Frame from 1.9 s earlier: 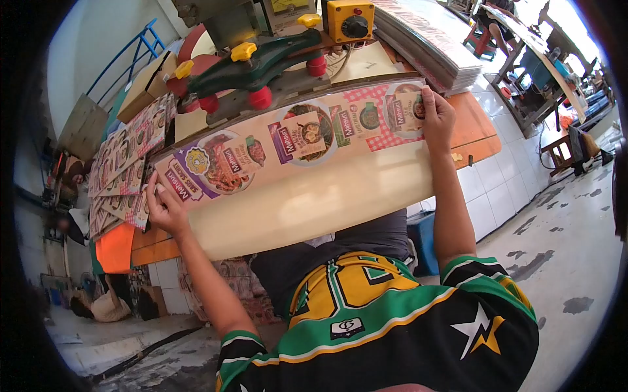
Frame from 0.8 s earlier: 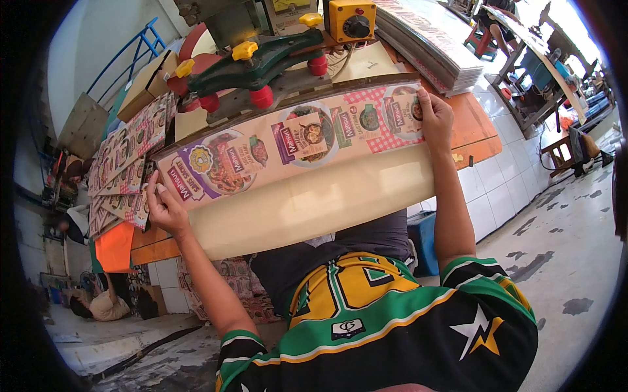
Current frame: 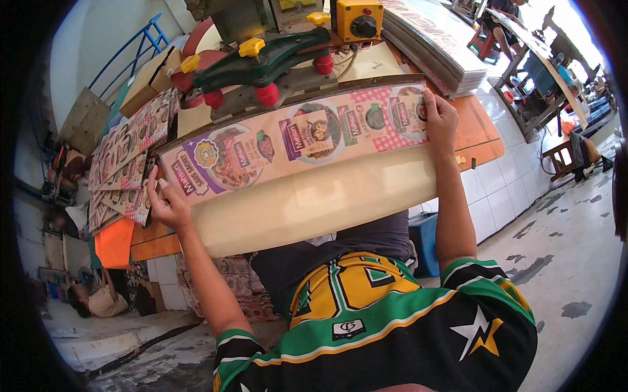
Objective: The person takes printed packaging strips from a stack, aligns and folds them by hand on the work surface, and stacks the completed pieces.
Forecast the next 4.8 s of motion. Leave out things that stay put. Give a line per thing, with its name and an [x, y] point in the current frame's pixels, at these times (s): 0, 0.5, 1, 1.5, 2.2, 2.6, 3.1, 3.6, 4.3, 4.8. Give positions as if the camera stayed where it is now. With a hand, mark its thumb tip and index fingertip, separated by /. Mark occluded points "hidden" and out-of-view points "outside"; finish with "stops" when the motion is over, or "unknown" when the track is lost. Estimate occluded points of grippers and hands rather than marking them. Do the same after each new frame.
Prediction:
printed packaging strip: [299, 138] [298, 138] [302, 139] [300, 139] [298, 142] [300, 164] [317, 226] [321, 229] stops
left hand: [163, 181]/[155, 167] [162, 182]/[154, 168] [174, 171]/[170, 157] [166, 176]/[161, 161] [154, 181]/[147, 169] [163, 232]/[172, 229] [175, 243]/[179, 239] [316, 164]/[318, 154] [319, 161]/[321, 152] [331, 153]/[325, 150]
right hand: [428, 91]/[421, 101] [429, 91]/[421, 98] [421, 92]/[420, 104] [425, 91]/[422, 103] [440, 94]/[428, 102] [417, 100]/[414, 104] [375, 155]/[383, 164] [360, 173]/[371, 172] [359, 176]/[368, 169] [354, 188]/[366, 179]

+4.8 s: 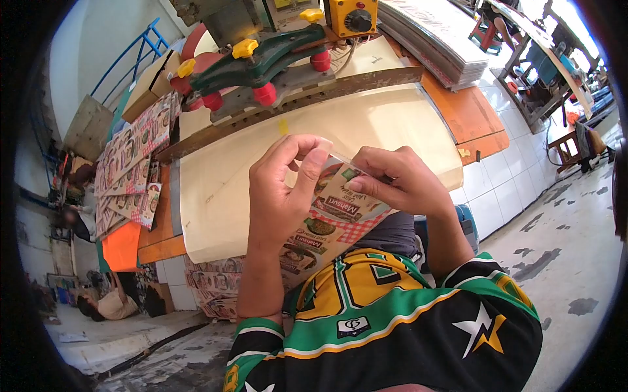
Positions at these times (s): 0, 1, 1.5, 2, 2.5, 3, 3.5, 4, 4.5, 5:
printed packaging strip: [322, 230] [324, 233] [323, 236] [317, 234] [325, 236] [322, 241] [310, 243] [322, 233] [412, 154] [399, 147]
left hand: [327, 152]/[321, 149] [329, 162]/[325, 161] [323, 167]/[326, 173] [288, 153]/[305, 162] [318, 167]/[322, 172] [277, 173]/[293, 190] [235, 175]/[253, 188] [150, 225]/[156, 228] [107, 274]/[113, 273] [107, 234]/[109, 227]
right hand: [352, 186]/[364, 176] [353, 202]/[361, 187] [352, 206]/[356, 193] [351, 199]/[354, 189] [347, 200]/[353, 190] [325, 213]/[335, 204] [325, 222]/[334, 215] [394, 215]/[408, 204] [520, 89]/[509, 79] [497, 93]/[487, 83]

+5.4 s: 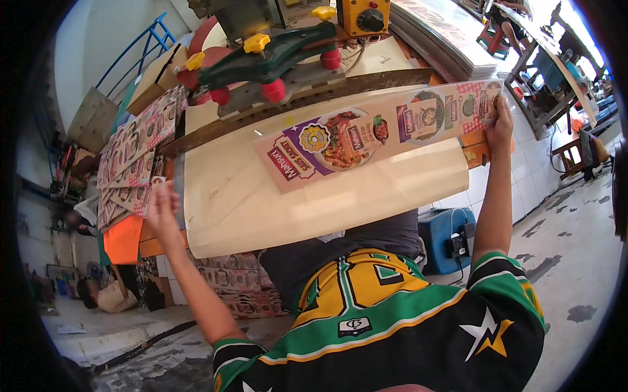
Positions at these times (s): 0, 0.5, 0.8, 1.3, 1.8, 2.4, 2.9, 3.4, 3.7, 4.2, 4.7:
printed packaging strip: [391, 128] [391, 127] [381, 130] [358, 137] [350, 171] [392, 222] [386, 156] [369, 138] [370, 139] [325, 134] [314, 146]
left hand: [164, 188]/[167, 183] [262, 143]/[268, 145] [254, 137]/[260, 137] [210, 140]/[224, 142] [160, 175]/[170, 173] [132, 241]/[134, 235] [135, 316]/[127, 307] [145, 332]/[140, 322] [142, 301]/[134, 281] [192, 181]/[203, 179] [178, 192]/[183, 185]
right hand: [501, 100]/[492, 92] [503, 100]/[491, 92] [495, 103]/[484, 96] [472, 116]/[464, 109] [485, 169]/[479, 151] [537, 212]/[521, 193] [523, 143]/[519, 125] [499, 126]/[493, 111] [496, 123]/[489, 108] [453, 97]/[442, 90] [437, 100]/[428, 103]

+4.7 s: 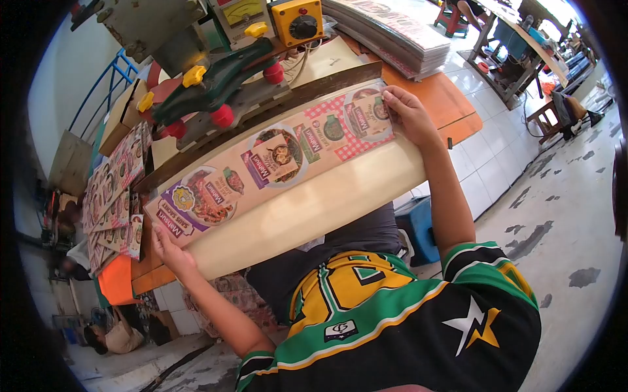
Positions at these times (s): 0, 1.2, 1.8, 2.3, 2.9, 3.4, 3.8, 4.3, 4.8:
printed packaging strip: [269, 163] [256, 165] [250, 156] [256, 158] [265, 155] [268, 157] [279, 170] [280, 162] [277, 164]
left hand: [155, 228]/[159, 219] [150, 236]/[151, 227] [151, 238]/[148, 229] [153, 237]/[151, 228] [160, 238]/[163, 224] [162, 237]/[170, 241] [151, 273]/[151, 248] [169, 264]/[155, 254] [157, 256]/[164, 245]
right hand: [387, 92]/[379, 97] [376, 112]/[377, 123] [378, 111]/[382, 121] [384, 114]/[391, 123] [387, 89]/[392, 106] [386, 89]/[389, 95] [394, 91]/[387, 91] [397, 86]/[391, 92] [395, 87]/[391, 95]

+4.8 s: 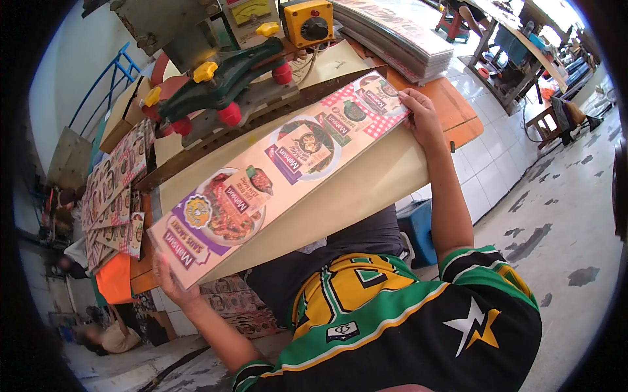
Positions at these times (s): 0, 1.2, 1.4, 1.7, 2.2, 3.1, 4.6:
left hand: [160, 256]/[167, 245] [178, 257]/[183, 259] [179, 254]/[183, 265] [185, 248]/[187, 267] [170, 259]/[178, 246] [172, 248]/[180, 252] [145, 242]/[162, 220]

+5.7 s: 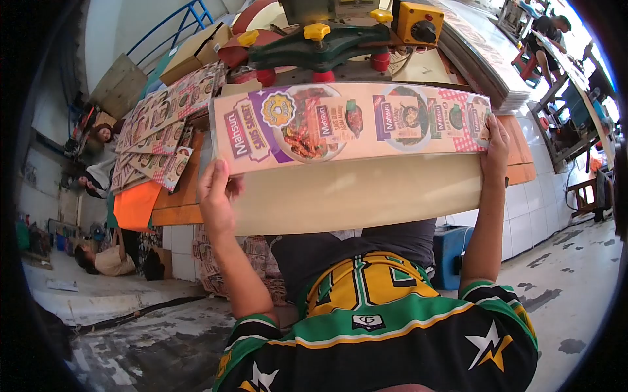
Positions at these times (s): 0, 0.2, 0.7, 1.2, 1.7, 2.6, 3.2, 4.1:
printed packaging strip: [371, 122] [368, 127] [361, 135] [366, 137] [370, 134] [374, 131] stops
left hand: [220, 159]/[232, 162] [208, 173]/[220, 191] [217, 177]/[222, 199] [200, 192]/[219, 217] [208, 188]/[217, 198] [211, 189]/[222, 189] stops
right hand: [492, 118]/[482, 113] [491, 116]/[481, 112] [487, 118]/[478, 117] [483, 116]/[475, 120] [484, 116]/[477, 122] [488, 119]/[481, 126] stops

